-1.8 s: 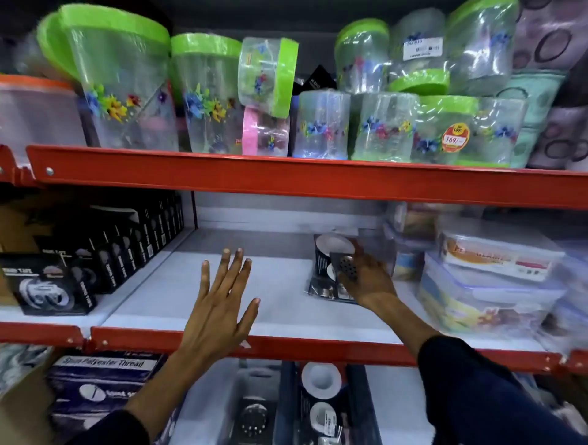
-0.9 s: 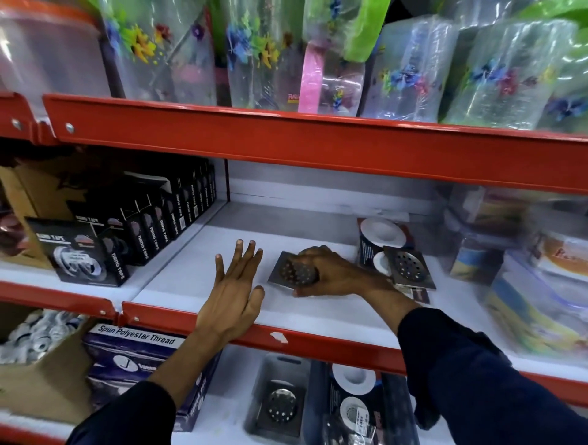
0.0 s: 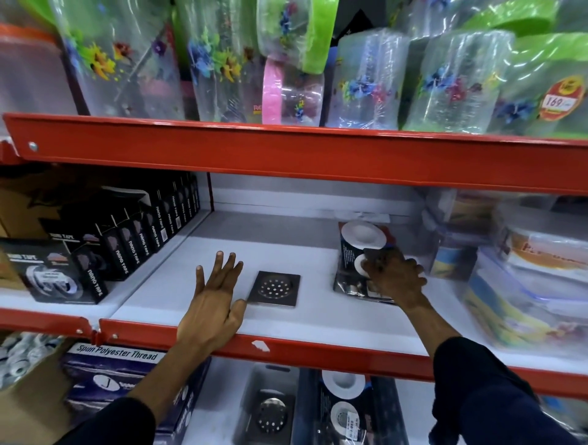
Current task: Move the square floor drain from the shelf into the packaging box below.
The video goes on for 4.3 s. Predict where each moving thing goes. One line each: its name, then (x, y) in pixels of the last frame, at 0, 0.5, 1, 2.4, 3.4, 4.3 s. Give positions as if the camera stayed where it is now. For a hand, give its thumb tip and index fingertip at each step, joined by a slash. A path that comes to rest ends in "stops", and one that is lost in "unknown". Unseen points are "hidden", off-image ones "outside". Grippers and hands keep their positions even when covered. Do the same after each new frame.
square metal floor drain: (379, 263) (271, 281) (276, 287) (276, 287) (265, 386) (262, 417)
left hand: (238, 300)/(239, 259) (237, 300)/(239, 258) (240, 302)/(244, 263) (275, 289)/(262, 254) (225, 303)/(229, 268) (226, 304)/(229, 270)
right hand: (364, 264)/(394, 258) (265, 303)/(265, 264) (284, 289)/(292, 249) (320, 297)/(323, 259) outside/(267, 349) (261, 433)/(265, 382)

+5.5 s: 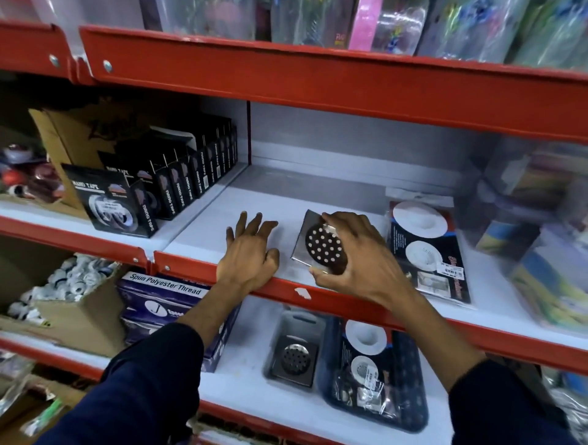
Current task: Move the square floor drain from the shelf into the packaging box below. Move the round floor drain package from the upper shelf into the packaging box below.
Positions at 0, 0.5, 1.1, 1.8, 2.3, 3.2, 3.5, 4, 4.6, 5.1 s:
square metal floor drain: (320, 244) (302, 362) (289, 358) (301, 363) stops
round white floor drain package: (424, 248) (424, 248) (424, 248) (424, 248) (428, 245) (446, 352) (420, 420) (407, 388) outside outside
left hand: (271, 252)/(273, 220) (268, 253)/(273, 221) (268, 252)/(272, 220) (279, 255)/(283, 226) (387, 256)/(385, 244) (360, 389)/(363, 367) outside/(347, 437) (343, 408)/(342, 385) (377, 364)/(388, 343) (415, 268)/(396, 249)
right hand: (311, 273)/(325, 215) (297, 399)/(295, 337) (284, 374)/(293, 334) (346, 267)/(358, 228) (441, 264)/(459, 252) (448, 413)/(444, 377) outside (407, 423)/(409, 397) (447, 364)/(437, 346) (445, 278)/(461, 264)

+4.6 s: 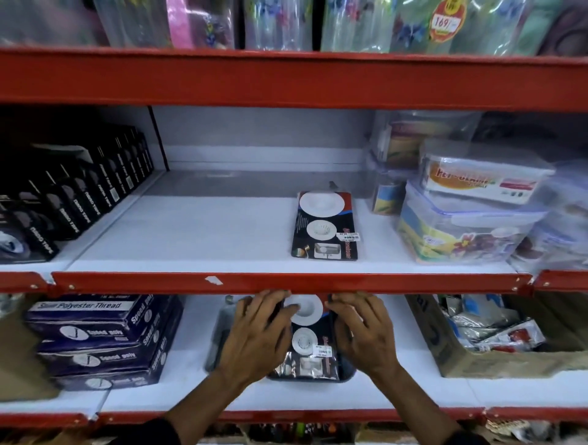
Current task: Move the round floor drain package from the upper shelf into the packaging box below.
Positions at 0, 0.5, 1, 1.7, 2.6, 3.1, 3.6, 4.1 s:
round white floor drain package: (323, 225) (323, 223) (321, 232) (310, 379) (309, 331) (307, 336) stops
left hand: (287, 326)/(294, 306) (311, 237)/(299, 224) (290, 260)/(286, 241) (274, 432)/(270, 409) (292, 356)/(289, 348) (247, 331)/(256, 323) (240, 342)/(246, 339) (235, 373)/(238, 375)
right hand: (343, 311)/(332, 298) (338, 240)/(354, 226) (350, 261)/(359, 239) (338, 444)/(335, 415) (323, 360)/(330, 341) (319, 356)/(307, 338) (309, 371)/(293, 365) (307, 379)/(300, 377)

